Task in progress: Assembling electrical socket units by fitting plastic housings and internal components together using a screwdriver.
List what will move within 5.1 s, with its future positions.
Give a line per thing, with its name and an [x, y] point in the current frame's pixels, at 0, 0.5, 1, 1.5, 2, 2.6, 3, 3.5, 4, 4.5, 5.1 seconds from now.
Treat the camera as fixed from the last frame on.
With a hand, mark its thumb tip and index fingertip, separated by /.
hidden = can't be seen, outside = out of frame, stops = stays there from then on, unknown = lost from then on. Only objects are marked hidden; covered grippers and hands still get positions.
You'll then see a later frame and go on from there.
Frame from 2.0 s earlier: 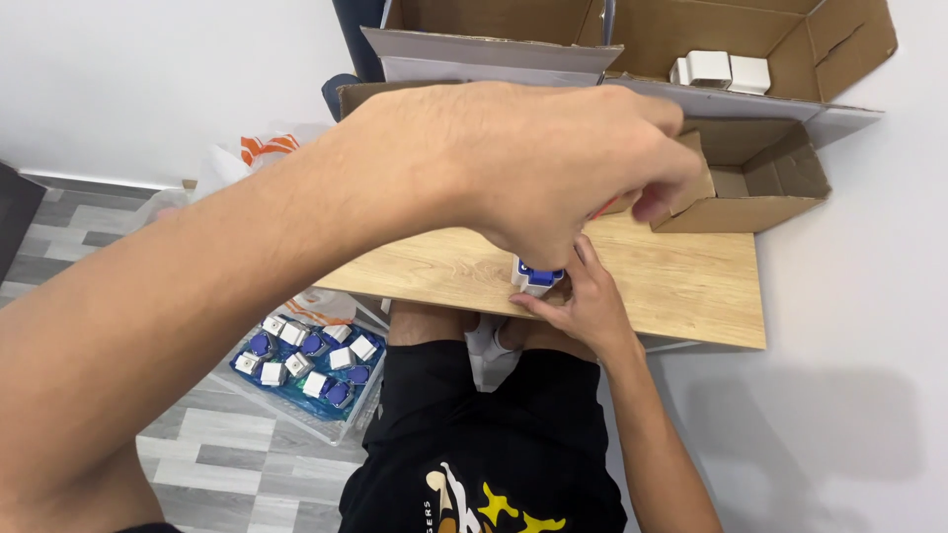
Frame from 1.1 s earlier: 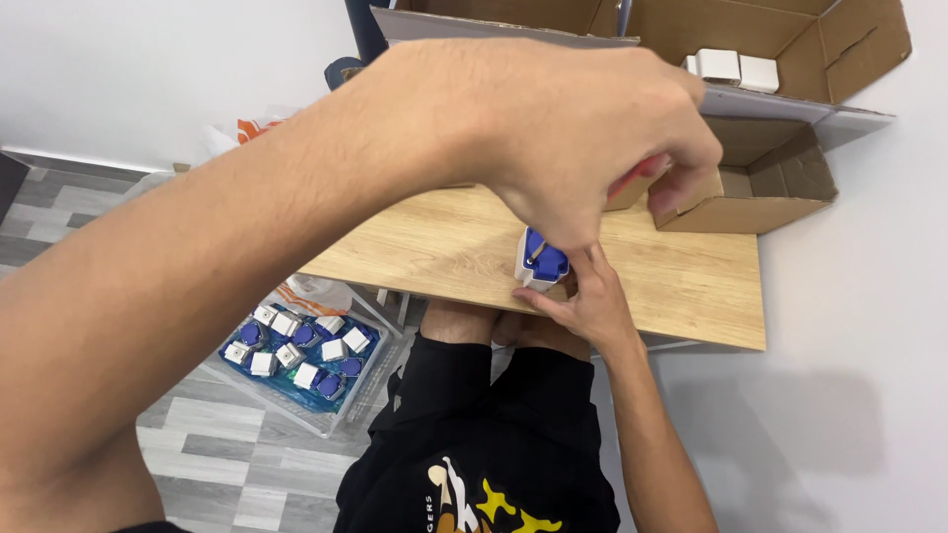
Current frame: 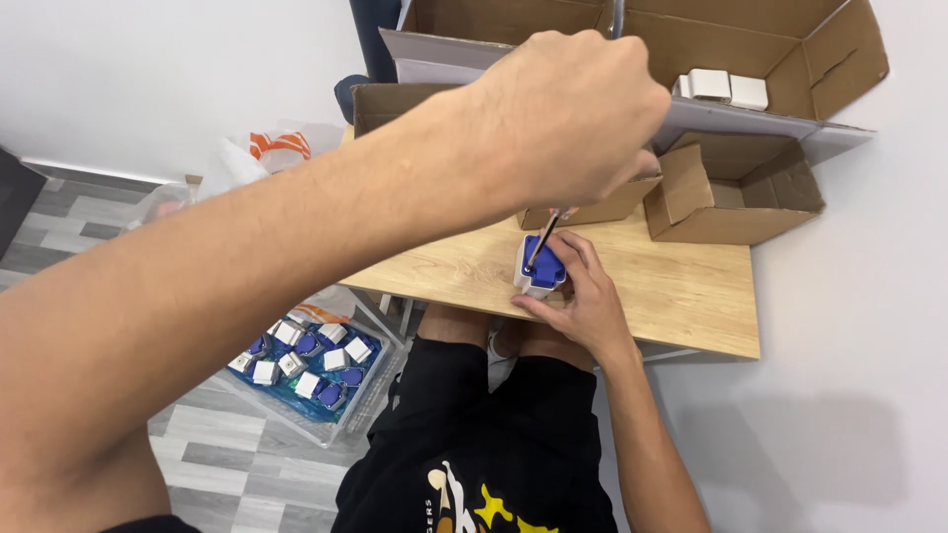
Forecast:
orange-handled screwdriver: [560, 212] [555, 222] [549, 233] [572, 221] [582, 190] [583, 184] [577, 176] [500, 251] [543, 335] [619, 341] [553, 310]
small cardboard box of screws: [393, 107] [393, 107] [393, 107] [393, 107] [393, 107] [393, 107] [393, 107] [393, 107] [393, 107] [391, 150] [382, 205]
left hand: [655, 167]/[601, 131] [561, 236]/[610, 235] [576, 164]/[599, 183] [559, 208]/[601, 214] [576, 180]/[645, 140] [574, 207]/[627, 143] [565, 190]/[629, 128] [484, 270]/[501, 219] [489, 254]/[494, 226] [370, 206]/[375, 209] [347, 260]/[370, 269]
right hand: [516, 299]/[545, 238] [515, 299]/[546, 245] [513, 300]/[542, 231] [514, 297]/[544, 243] [515, 293]/[541, 241] [523, 299]/[546, 260] [525, 290]/[537, 248] [539, 297]/[572, 228] [593, 366]/[604, 347] [702, 356]/[663, 339] [655, 304]/[603, 306]

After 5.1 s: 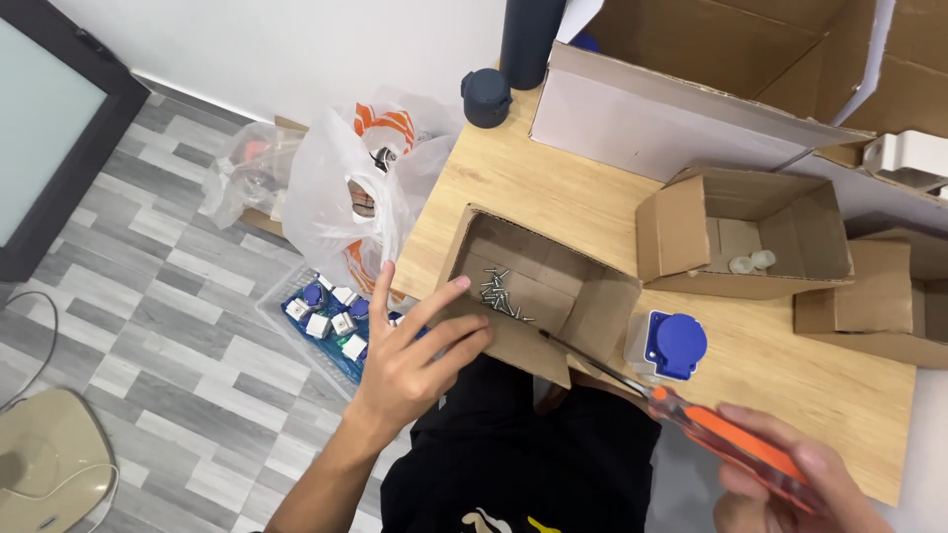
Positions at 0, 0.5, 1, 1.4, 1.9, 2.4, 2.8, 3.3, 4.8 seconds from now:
orange-handled screwdriver: [664, 400] [688, 393] [745, 389] [732, 392] [762, 433] [745, 462] [722, 463] [709, 510] [870, 410]
small cardboard box of screws: [536, 296] [530, 297] [530, 266] stops
small metal screw: hidden [545, 317] [568, 278] [559, 293] [547, 314] [533, 338] [539, 351] [537, 366] [768, 416]
left hand: [469, 330]/[488, 337] [466, 327]/[486, 333] [520, 310]/[514, 285] [554, 280]/[573, 278] [524, 310]/[538, 306] [525, 339]/[532, 331] [532, 349]/[541, 344] [529, 364]/[537, 361] [686, 380]/[702, 352]
right hand: [805, 444]/[727, 414] [823, 463]/[768, 408] [845, 469]/[898, 462] [822, 474]/[880, 472] [895, 525]/[914, 510] outside [813, 489]/[721, 464] outside [891, 415]/outside

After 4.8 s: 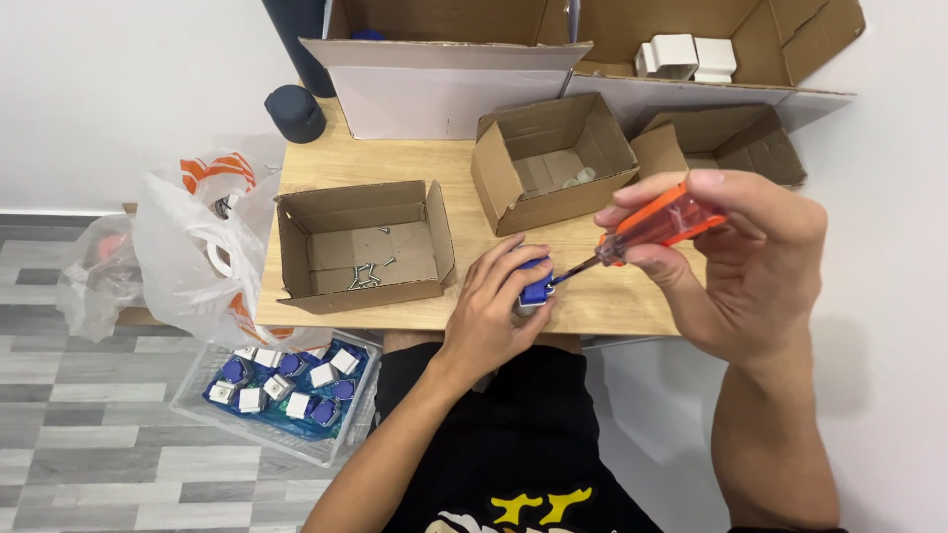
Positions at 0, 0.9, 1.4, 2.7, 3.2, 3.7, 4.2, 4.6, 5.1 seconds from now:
small metal screw: [550, 287] [562, 293] stops
right hand: [636, 248]/[705, 190] [616, 236]/[635, 138] [581, 241]/[660, 138] [616, 237]/[661, 149] [610, 252]/[630, 160] [571, 242]/[666, 149] [619, 245]/[663, 157] [599, 231]/[655, 120] [592, 237]/[679, 132]

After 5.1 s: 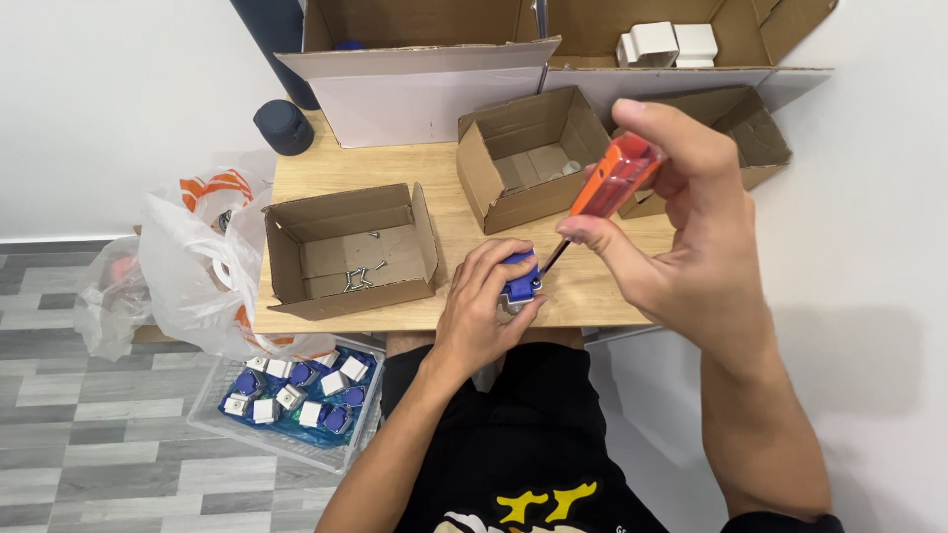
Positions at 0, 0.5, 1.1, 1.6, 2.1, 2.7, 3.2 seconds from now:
right hand: [562, 227]/[633, 116] [591, 218]/[608, 126] [588, 247]/[603, 139] [540, 239]/[603, 144] [560, 233]/[601, 142] [564, 231]/[598, 133] [583, 230]/[594, 134]

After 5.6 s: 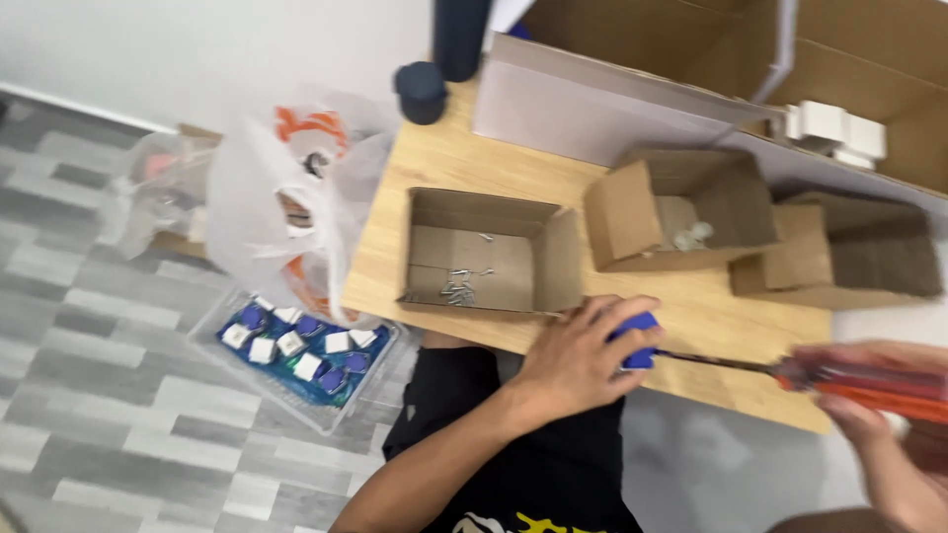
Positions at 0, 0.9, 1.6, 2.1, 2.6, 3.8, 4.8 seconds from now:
orange-handled screwdriver: [792, 373] hidden [595, 260] [678, 290] [764, 458] [673, 491] [682, 522]
small metal screw: [486, 237] [486, 237] [492, 237] [523, 231] [547, 382] [503, 442] outside
left hand: [649, 371]/[657, 335] [648, 379]/[657, 336] [656, 372]/[642, 342] [671, 399]/[672, 359] [564, 430]/[573, 378] [524, 454]/[532, 443] outside

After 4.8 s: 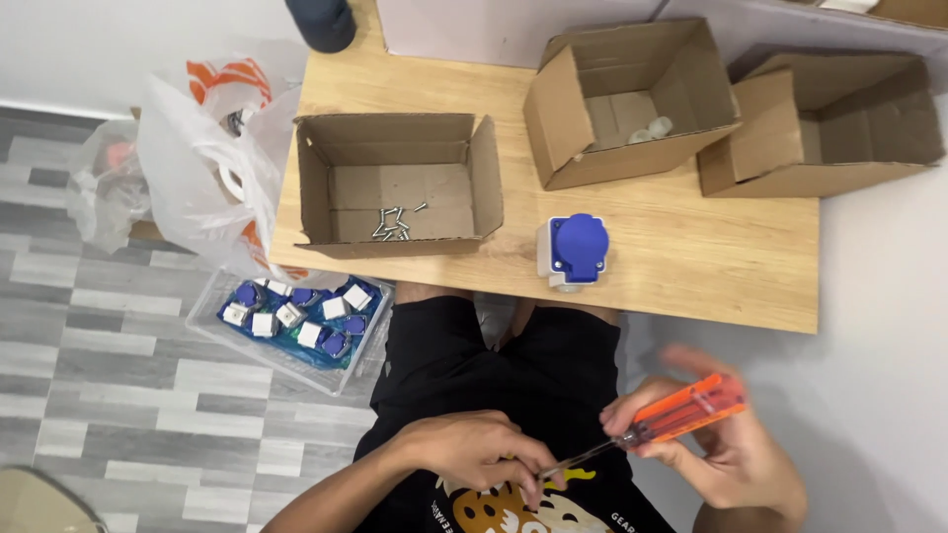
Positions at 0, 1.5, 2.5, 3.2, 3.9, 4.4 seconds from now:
orange-handled screwdriver: [634, 435] [799, 188] [819, 185] [809, 184] [805, 179] [794, 181]
small metal screw: [539, 477] [619, 238] stops
left hand: [529, 470]/[563, 487] [608, 287]/[608, 230] stops
right hand: [647, 447]/[663, 375] [755, 190]/outside [810, 152]/outside [824, 139]/outside [745, 150]/[893, 13] [714, 171]/[872, 23]

